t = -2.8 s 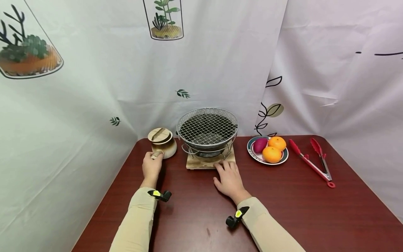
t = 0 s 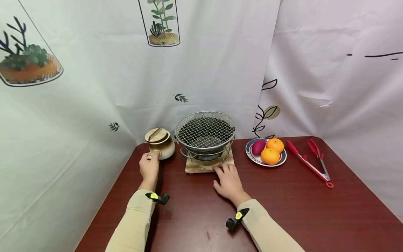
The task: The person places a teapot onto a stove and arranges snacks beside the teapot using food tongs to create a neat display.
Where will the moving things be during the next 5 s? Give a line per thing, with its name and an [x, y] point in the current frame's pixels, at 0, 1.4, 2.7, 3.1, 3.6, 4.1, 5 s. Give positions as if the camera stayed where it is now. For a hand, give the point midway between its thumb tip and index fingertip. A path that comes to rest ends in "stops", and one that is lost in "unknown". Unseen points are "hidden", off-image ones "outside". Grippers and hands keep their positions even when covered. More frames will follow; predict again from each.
beige and brown ceramic teapot with wooden lid: [161, 143] [156, 136] [152, 127] [152, 124] [152, 123] [153, 120] [156, 114]
left hand: [152, 154] [146, 146] [142, 136] [141, 134] [141, 132] [142, 130] [145, 122]

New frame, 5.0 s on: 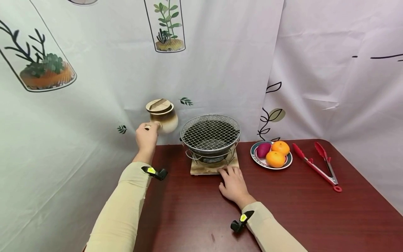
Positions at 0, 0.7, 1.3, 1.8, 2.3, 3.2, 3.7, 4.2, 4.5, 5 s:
beige and brown ceramic teapot with wooden lid: [162, 116] [173, 112] [184, 107] [192, 104] [196, 104] [203, 108] [205, 110] stops
left hand: [151, 124] [161, 119] [173, 114] [180, 111] [185, 110] [193, 115] [195, 116] [194, 117] [193, 117] [191, 116]

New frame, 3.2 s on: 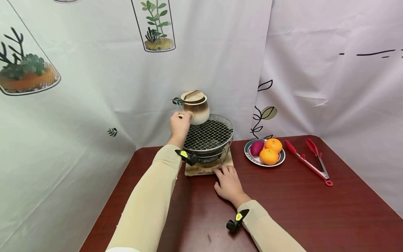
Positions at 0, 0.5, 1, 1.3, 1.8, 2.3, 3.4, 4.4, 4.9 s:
left hand: [185, 115] [187, 117] [186, 117] [186, 118] [183, 116] [181, 116] [179, 115] [167, 108] [175, 128]

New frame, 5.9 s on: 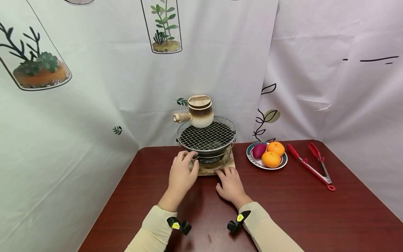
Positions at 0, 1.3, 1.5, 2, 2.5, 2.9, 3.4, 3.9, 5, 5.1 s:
left hand: [194, 158] [203, 172] [204, 172] [205, 176] stops
right hand: [214, 179] [214, 179] [215, 179] [214, 179] [213, 179] [216, 175] [231, 174] [250, 172] [289, 162] [294, 160]

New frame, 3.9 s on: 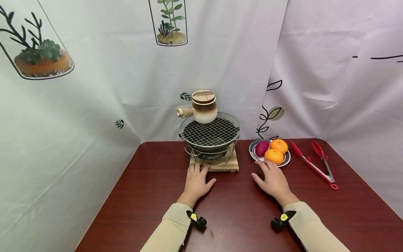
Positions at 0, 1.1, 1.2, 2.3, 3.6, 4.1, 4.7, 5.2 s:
red and steel food tongs: [317, 163] [317, 163] [317, 163] [317, 160] [318, 161] [320, 160] [312, 152] [305, 150]
right hand: [253, 170] [293, 160] [298, 159] [320, 162] [323, 167] [324, 164] [316, 155] [311, 153]

